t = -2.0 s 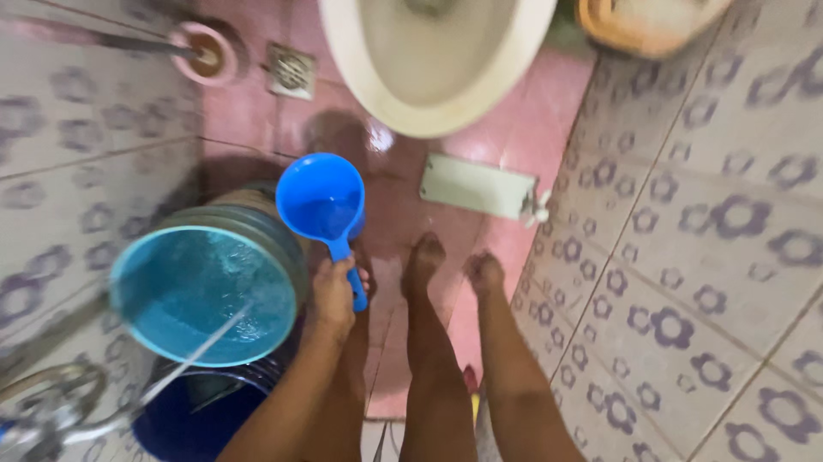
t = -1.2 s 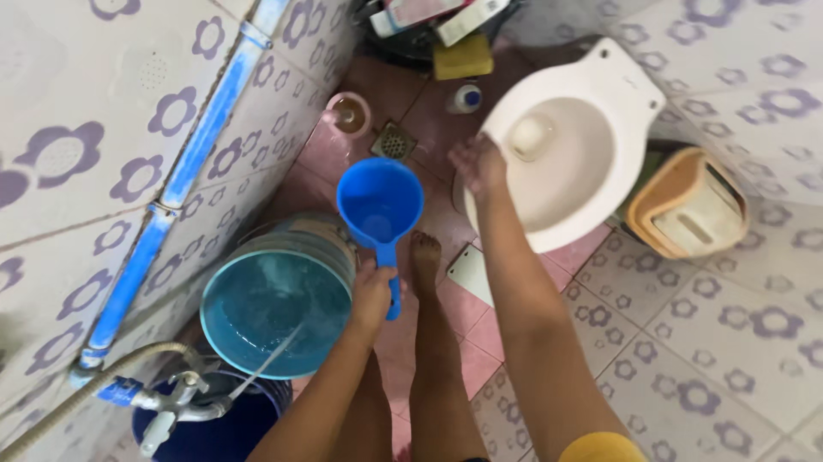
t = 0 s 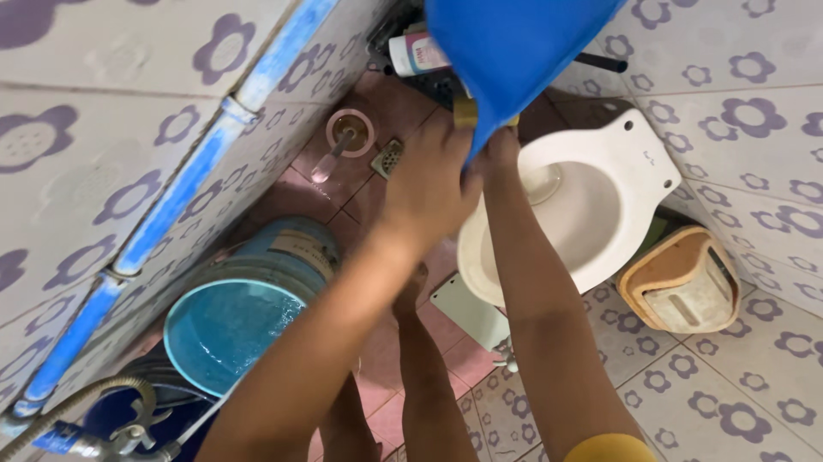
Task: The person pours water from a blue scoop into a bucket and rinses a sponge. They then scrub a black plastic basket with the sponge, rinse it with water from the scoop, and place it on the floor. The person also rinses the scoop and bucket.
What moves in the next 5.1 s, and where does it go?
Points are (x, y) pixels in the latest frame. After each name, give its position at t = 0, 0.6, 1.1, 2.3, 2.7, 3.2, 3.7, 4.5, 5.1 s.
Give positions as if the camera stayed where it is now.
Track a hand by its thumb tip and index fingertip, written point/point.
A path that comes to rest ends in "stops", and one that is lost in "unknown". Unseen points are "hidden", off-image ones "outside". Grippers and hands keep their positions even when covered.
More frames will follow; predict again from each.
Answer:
blue plastic scoop: (514, 45) (565, 8) outside (534, 353) outside (494, 423) (489, 367) (412, 368) (362, 364)
yellow sponge: (473, 110) (473, 110) (473, 110) (464, 367) outside (445, 429) (469, 386) (459, 413) (420, 392)
black plastic basket with toiletries: (431, 62) (474, 74) (487, 64) (403, 293) (387, 400) (418, 362) (436, 335) (461, 336) (461, 336)
dark steel wool scourer: hidden outside hidden (426, 263) (411, 401) (448, 346) (465, 324) (486, 296) (486, 296)
left hand: (476, 172)/(470, 133) (471, 84)/(473, 67) (454, 38)/(458, 15) (433, 405)/(447, 381) outside (450, 429)/(459, 417) (450, 383)/(456, 373) (385, 410)/(388, 405) (352, 425)/(353, 414)
right hand: (488, 118)/(491, 99) (499, 119)/(501, 102) (497, 117)/(502, 99) (487, 354)/(485, 338) outside (456, 424)/(451, 419) (453, 393)/(460, 389) (461, 418)/(467, 407) (427, 398)/(433, 381)

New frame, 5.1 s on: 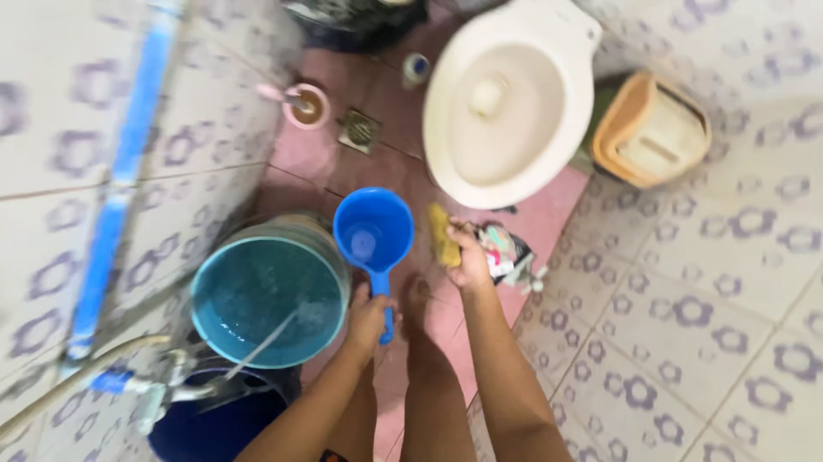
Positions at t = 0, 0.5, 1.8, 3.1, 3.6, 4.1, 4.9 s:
blue plastic scoop: (373, 232) (325, 131) (354, 158) (417, 365) (408, 379) (405, 358) (401, 353)
black plastic scoop: hidden hidden hidden (226, 417) (226, 417) (226, 417) outside
yellow sponge: (444, 236) (388, 90) (394, 108) (440, 358) (474, 378) (439, 392) (431, 391)
left hand: (387, 299)/(385, 291) (359, 185)/(359, 181) (376, 215)/(373, 207) (434, 431)/(429, 412) (424, 447)/(416, 429) outside/(245, 454) outside
right hand: (451, 232)/(452, 219) (381, 102)/(398, 79) (401, 100)/(401, 90) (439, 351)/(442, 346) (452, 376)/(460, 371) (419, 372)/(430, 374) (415, 371)/(425, 371)

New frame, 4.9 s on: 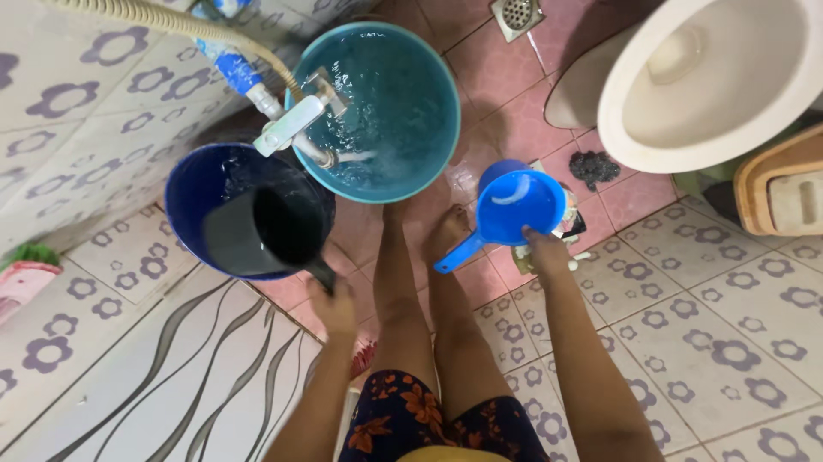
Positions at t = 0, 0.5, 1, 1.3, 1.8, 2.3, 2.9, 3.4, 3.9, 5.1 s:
blue plastic scoop: (517, 207) (535, 214) (520, 204) (527, 222) (549, 232) (594, 247) (601, 237) (598, 235) (571, 254) (610, 230)
black plastic scoop: (267, 231) (367, 113) (449, 196) (399, 141) (404, 147) stops
yellow sponge: (523, 258) (532, 268) (531, 267) (531, 267) (584, 284) hidden hidden (557, 223) (544, 255) (556, 234)
left hand: (341, 272)/(328, 272) (409, 196)/(393, 175) (465, 279)/(455, 259) (452, 228)/(453, 221) (526, 275)/(516, 258) (556, 300)/(560, 272) (560, 292)/(564, 277) (558, 288)/(554, 276) (495, 227)/(489, 229) (558, 285)/(552, 284)
right hand: (525, 229)/(526, 238) (541, 239)/(536, 243) (532, 226)/(533, 230) (541, 246)/(538, 250) (596, 271)/(591, 265) (551, 238)/(548, 221) (541, 211)/(537, 204) (543, 228)/(542, 214) (531, 257)/(539, 245) (570, 237)/(569, 229)

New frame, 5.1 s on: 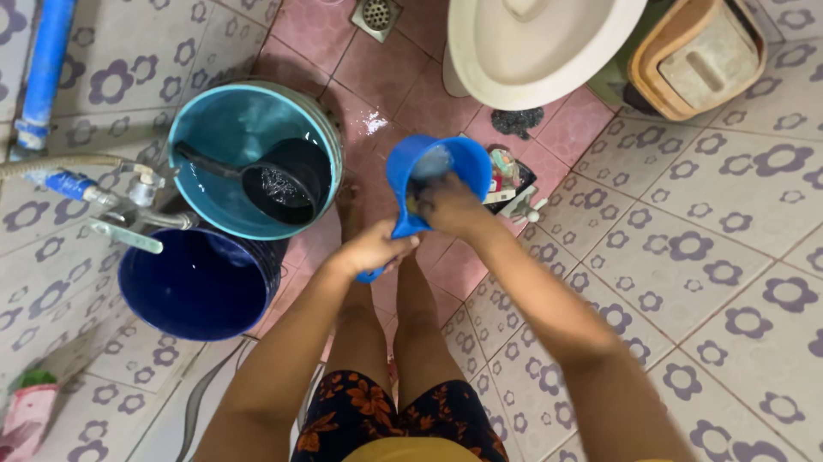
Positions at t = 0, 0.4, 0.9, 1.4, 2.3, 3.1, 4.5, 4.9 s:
blue plastic scoop: (437, 177) (435, 148) (433, 130) (460, 155) (456, 154) (436, 158) (509, 236) (499, 241)
yellow sponge: (415, 199) (404, 191) (387, 179) (386, 142) (404, 186) (413, 193) (453, 228) (453, 231)
left hand: (416, 244)/(414, 245) (422, 226)/(419, 225) (415, 213)/(411, 211) (436, 235)/(434, 227) (428, 230)/(432, 221) (425, 238)/(425, 230) (468, 277)/(470, 263) (450, 275)/(450, 266)
right hand: (427, 197)/(425, 190) (402, 151)/(396, 134) (415, 182)/(413, 171) (416, 146)/(412, 134) (443, 211)/(430, 189) (447, 173)/(443, 167) (490, 249)/(490, 230) (488, 244)/(498, 218)

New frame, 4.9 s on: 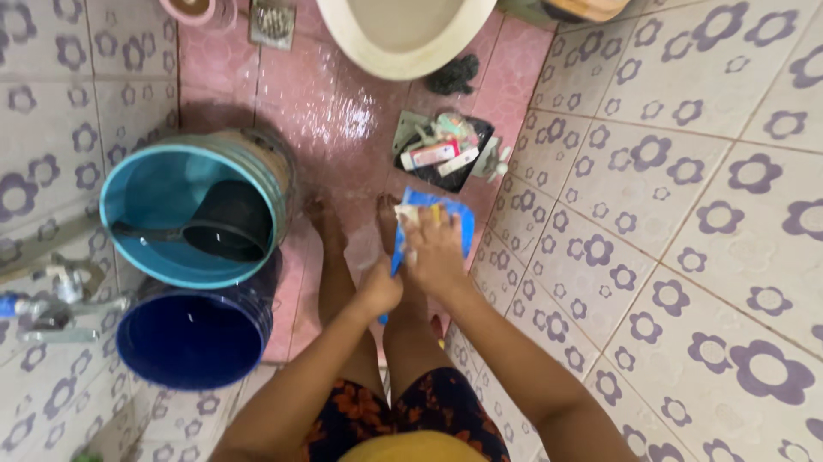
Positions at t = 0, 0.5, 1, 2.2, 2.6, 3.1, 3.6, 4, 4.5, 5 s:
blue plastic scoop: (435, 225) (427, 221) (395, 213) (368, 147) (372, 146) (342, 170) (332, 185) (322, 189) (336, 192) (355, 197)
black plastic scoop: (228, 222) (228, 222) (228, 222) (228, 222) (228, 222) (241, 230) (210, 216) (251, 254) (222, 248) (201, 266)
yellow sponge: (422, 214) (471, 193) (448, 216) (458, 161) (461, 207) stops
left hand: (394, 274)/(394, 265) (412, 284)/(414, 279) (384, 265)/(384, 274) (378, 175)/(379, 179) (379, 181)/(385, 190) (200, 245)/(181, 247) (233, 236)/(236, 245) (280, 294)/(267, 288) (269, 275)/(261, 276) (371, 241)/(379, 234)
right hand: (410, 237)/(412, 209) (463, 202)/(462, 181) (443, 200)/(425, 203) (458, 163)/(471, 170) (390, 196)/(391, 194) (371, 212)/(372, 193) (354, 227)/(354, 222) (339, 216)/(341, 218) (363, 243)/(367, 226) (379, 271)/(373, 273)

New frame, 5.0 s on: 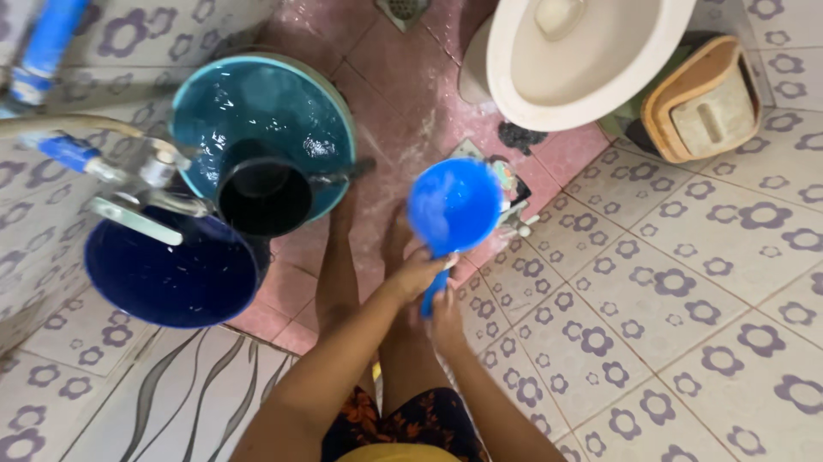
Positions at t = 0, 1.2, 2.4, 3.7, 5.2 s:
blue plastic scoop: (454, 207) (466, 102) (453, 142) (485, 163) outside
black plastic scoop: (264, 191) (264, 191) (292, 145) (314, 190) (314, 190)
left hand: (452, 256)/(454, 252) (443, 170)/(442, 171) (338, 206)/(312, 193) (472, 204)/(472, 202) (492, 112)/(472, 48)
right hand: (442, 288)/(430, 285) (488, 146)/(477, 138) (454, 177)/(467, 167) (481, 157)/(487, 117) (544, 58)/(521, 25)

